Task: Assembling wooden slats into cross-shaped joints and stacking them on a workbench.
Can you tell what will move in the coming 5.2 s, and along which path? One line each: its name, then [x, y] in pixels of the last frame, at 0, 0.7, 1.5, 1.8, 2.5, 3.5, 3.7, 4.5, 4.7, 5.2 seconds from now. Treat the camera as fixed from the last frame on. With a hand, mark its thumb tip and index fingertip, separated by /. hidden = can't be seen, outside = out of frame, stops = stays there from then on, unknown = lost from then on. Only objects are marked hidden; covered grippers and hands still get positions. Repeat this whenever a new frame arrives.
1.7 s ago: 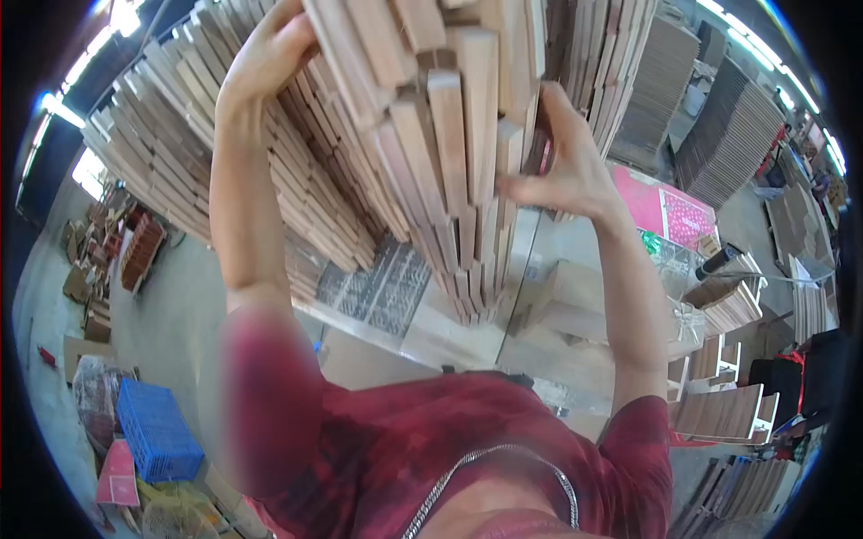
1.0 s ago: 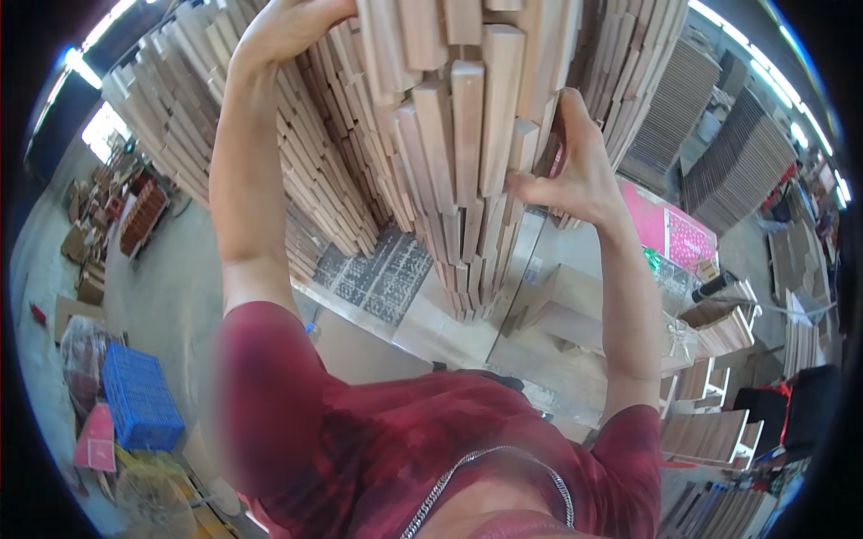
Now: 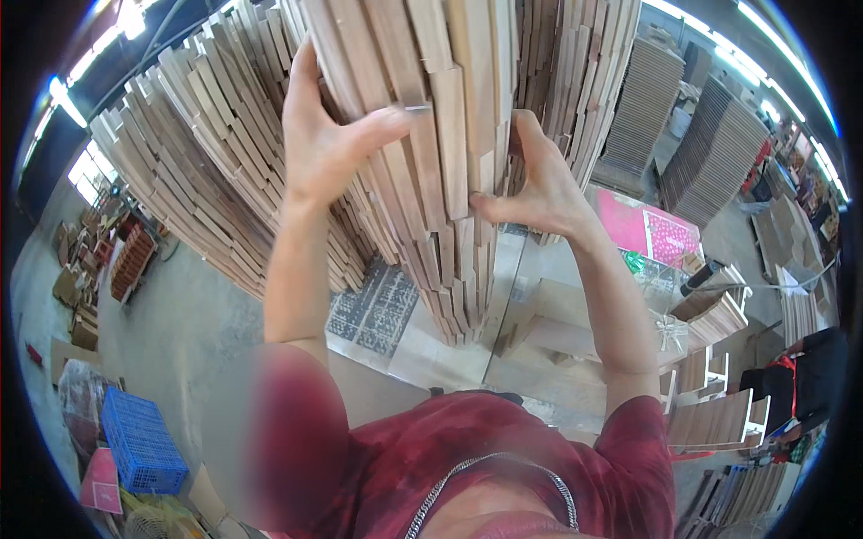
tall stack of wooden cross joints: [431, 148] [472, 165] [457, 215] [455, 208] [453, 212] [490, 213] [505, 197] [538, 160] [478, 138] [335, 119]
left hand: [407, 105]/[331, 25] [422, 41]/[337, 9] [376, 136]/[405, 107] [365, 160]/[390, 129] [374, 214]/[399, 180] [411, 322]/[427, 340] [422, 311]/[440, 330] [420, 308]/[437, 317] [381, 316]/[398, 318] [320, 325]/[338, 325]
right hand: [482, 194]/[506, 124] [487, 65]/[510, 43] [513, 137]/[503, 97] [516, 152]/[515, 97] [504, 189]/[487, 184] [489, 140]/[507, 121] [549, 143]/[551, 103] [548, 163]/[545, 116] [465, 150]/[471, 125] [247, 169]/[273, 114]

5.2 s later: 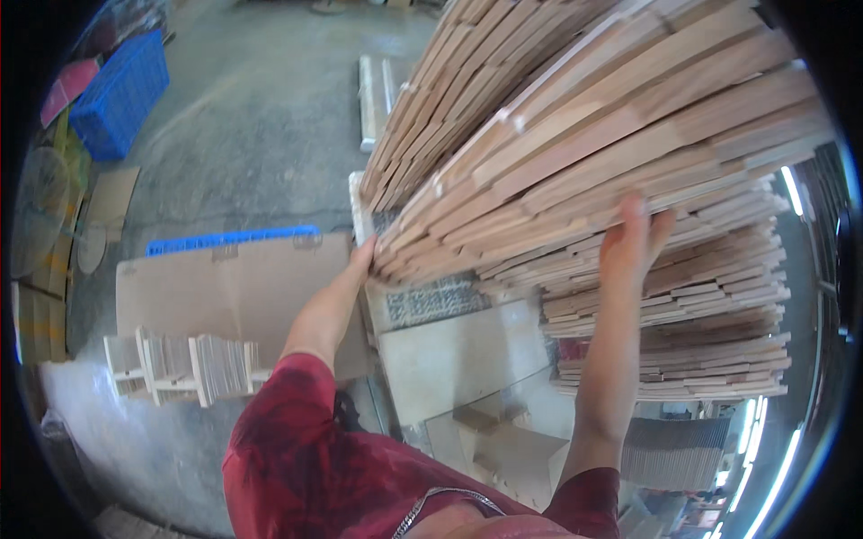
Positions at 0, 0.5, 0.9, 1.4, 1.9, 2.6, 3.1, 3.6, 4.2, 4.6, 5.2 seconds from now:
tall stack of wooden cross joints: [587, 155] [554, 160] [570, 134] [567, 132] [548, 158] [402, 146] stops
left hand: [374, 234]/[381, 248] [383, 217]/[388, 228] [380, 217]/[385, 226] [383, 209]/[391, 216] [385, 204]/[392, 216] [355, 287]/[363, 290] [403, 427]/[405, 423] [446, 514]/[443, 515] outside outside outside
right hand: [630, 193]/[659, 176] [595, 136]/[638, 128] [545, 140]/[603, 123] [553, 118]/[611, 106] [570, 103]/[615, 101] [473, 348]/[475, 348] [417, 534]/[410, 538] outside outside outside outside

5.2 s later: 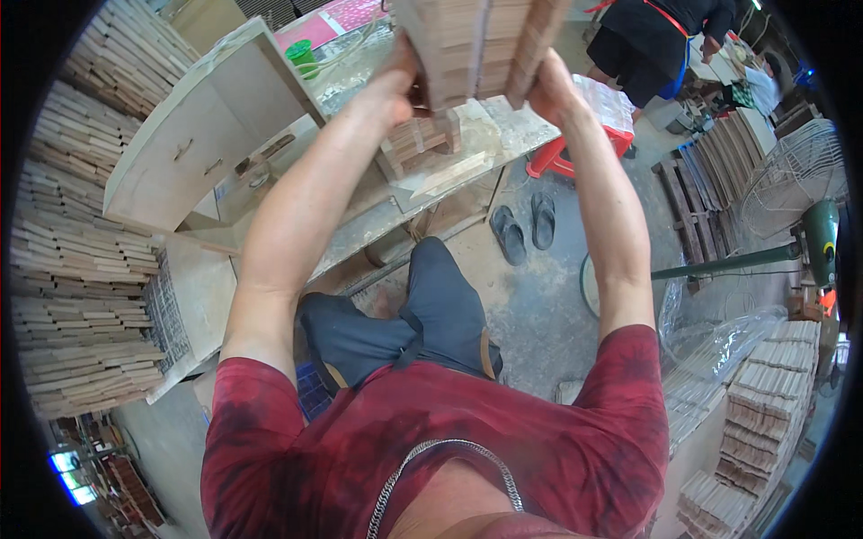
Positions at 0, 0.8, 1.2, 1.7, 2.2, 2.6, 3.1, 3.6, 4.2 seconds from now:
tall stack of wooden H-frames: [479, 47] [410, 64] [417, 28] [420, 49] stops
wooden H-frame: hidden hidden outside [286, 106] [263, 274] [288, 302] [281, 316] [293, 280] [273, 179]
wooden H-frame: hidden hidden hidden [247, 462] [271, 445] [237, 370] [268, 323] [285, 295] [257, 190]
left hand: [415, 18]/[450, 58] [343, 56]/[387, 79] [348, 67]/[395, 83] [317, 267]/[321, 249] [283, 459]/[285, 459] [252, 391]/[251, 384] [275, 328]/[286, 328] [274, 303]/[288, 296] [265, 201]/[260, 209]
right hand: [531, 41]/[509, 40] [454, 47]/[435, 54] outside outside [281, 288]/[286, 287] [300, 307]/[302, 305] [297, 322]/[297, 317] [312, 267]/[312, 287] [286, 190]/[303, 178]

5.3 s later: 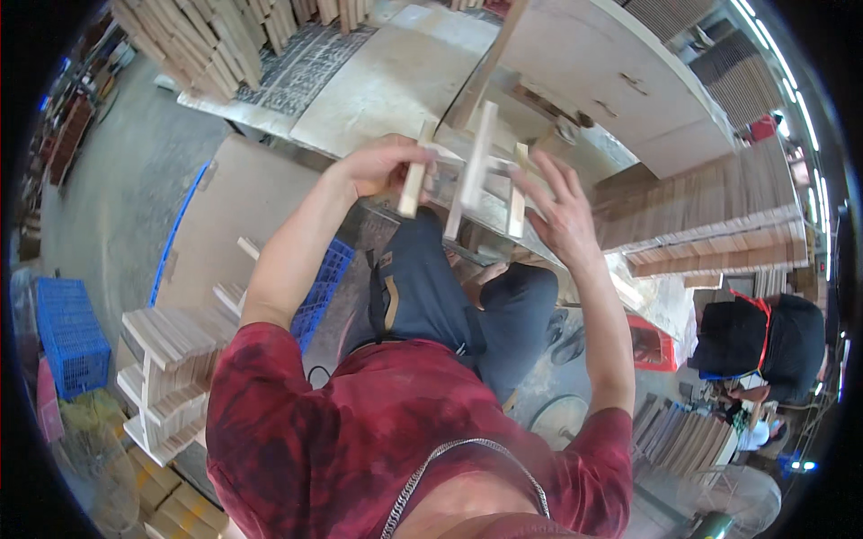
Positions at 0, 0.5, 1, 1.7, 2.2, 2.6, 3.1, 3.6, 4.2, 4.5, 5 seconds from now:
wooden H-frame: [472, 167] [375, 131] [390, 130] [384, 142] [380, 107] stops
wooden H-frame: [461, 164] [367, 128] [409, 131] [372, 133] [380, 109] stops
wooden H-frame: hidden hidden hidden hidden hidden hidden [787, 199] [684, 210] [460, 245] [490, 243] [504, 237]
wooden H-frame: hidden hidden hidden hidden hidden hidden hidden [246, 290] [475, 250] [498, 251] [517, 241]
left hand: [433, 152]/[437, 163] [345, 167]/[337, 162] [385, 180]/[371, 169] [347, 113]/[344, 137] [359, 135]/[357, 121] [337, 151]/[331, 141] [237, 282]/[223, 274] [231, 314]/[229, 317] [448, 276]/[442, 264] [478, 261]/[474, 261] [494, 250]/[487, 251]
right hand: [544, 207]/[518, 172] [446, 138]/[423, 109] [425, 170]/[418, 131] [444, 166]/[438, 126] [398, 127]/[411, 120] [524, 170]/[509, 166] [791, 230]/[802, 208] unknown

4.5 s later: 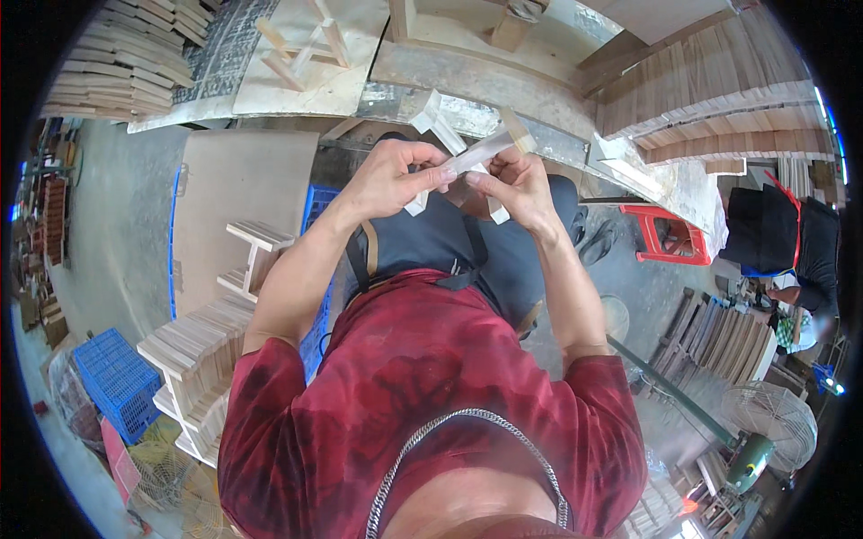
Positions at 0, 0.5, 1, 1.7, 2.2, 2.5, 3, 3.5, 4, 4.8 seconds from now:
wooden H-frame: [458, 151] [471, 136] [437, 153] [232, 81] [218, 31] [257, 5] [298, 39] stops
wooden H-frame: [469, 158] [488, 138] [444, 154] [234, 81] [220, 34] [261, 5] [298, 39] stops
short stack of wooden H-frames: [256, 263] [256, 263] [256, 263] [256, 263] [256, 263] [256, 263] [256, 263] [256, 263] [256, 263] [267, 181]
left hand: [450, 174]/[448, 175] [462, 158]/[458, 160] [451, 160]/[452, 132] [290, 64]/[301, 67] [239, 62]/[234, 36] [268, 88]/[269, 84] [333, 74]/[294, 64] [287, 120]/[269, 116] [273, 299]/[284, 289] [276, 214]/[289, 210]
right hand: [469, 176]/[473, 167] [475, 149]/[476, 146] [466, 138]/[460, 163] [351, 99]/[337, 54] outside outside [360, 47]/[366, 29] [363, 52]/[378, 28] [266, 201]/[283, 198] [282, 121]/[293, 137]

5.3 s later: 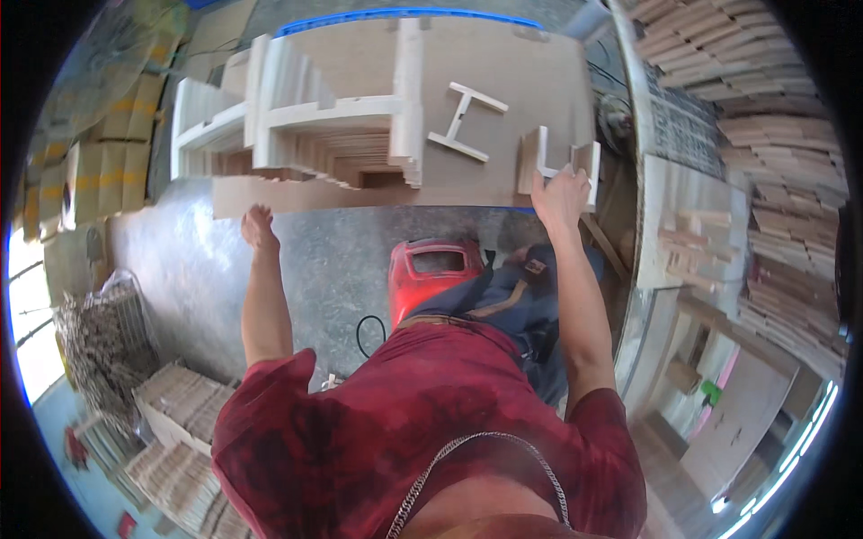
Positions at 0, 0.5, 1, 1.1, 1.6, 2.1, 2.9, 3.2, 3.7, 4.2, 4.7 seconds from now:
wooden H-frame: [462, 120] [475, 118] [555, 124] [554, 159] [555, 155] [555, 155] [532, 154] [562, 159] [629, 346] [624, 455] [638, 402]
double stack of wooden H-frames: [297, 121] [297, 121] [297, 121] [297, 121] [292, 117] [427, 97] [544, 140] [582, 165] [624, 279] stops
left hand: [254, 214]/[260, 212] [280, 238]/[282, 236] [219, 195]/[230, 193] [213, 187]/[230, 182] [265, 149]/[276, 142] [314, 128]/[334, 129] [333, 117]/[355, 120] [331, 116]/[353, 119] [357, 155]/[364, 174] [646, 429]/[646, 424] [622, 430]/[632, 422]
right hand: [532, 173]/[560, 162] [450, 138]/[453, 140] [586, 131]/[594, 127] [597, 153]/[602, 146] [466, 140]/[451, 148] [497, 147]/[476, 145] [572, 175]/[571, 165] [596, 202]/[600, 195] [627, 401]/[632, 389] [611, 489]/[612, 481] [622, 477]/[629, 477]

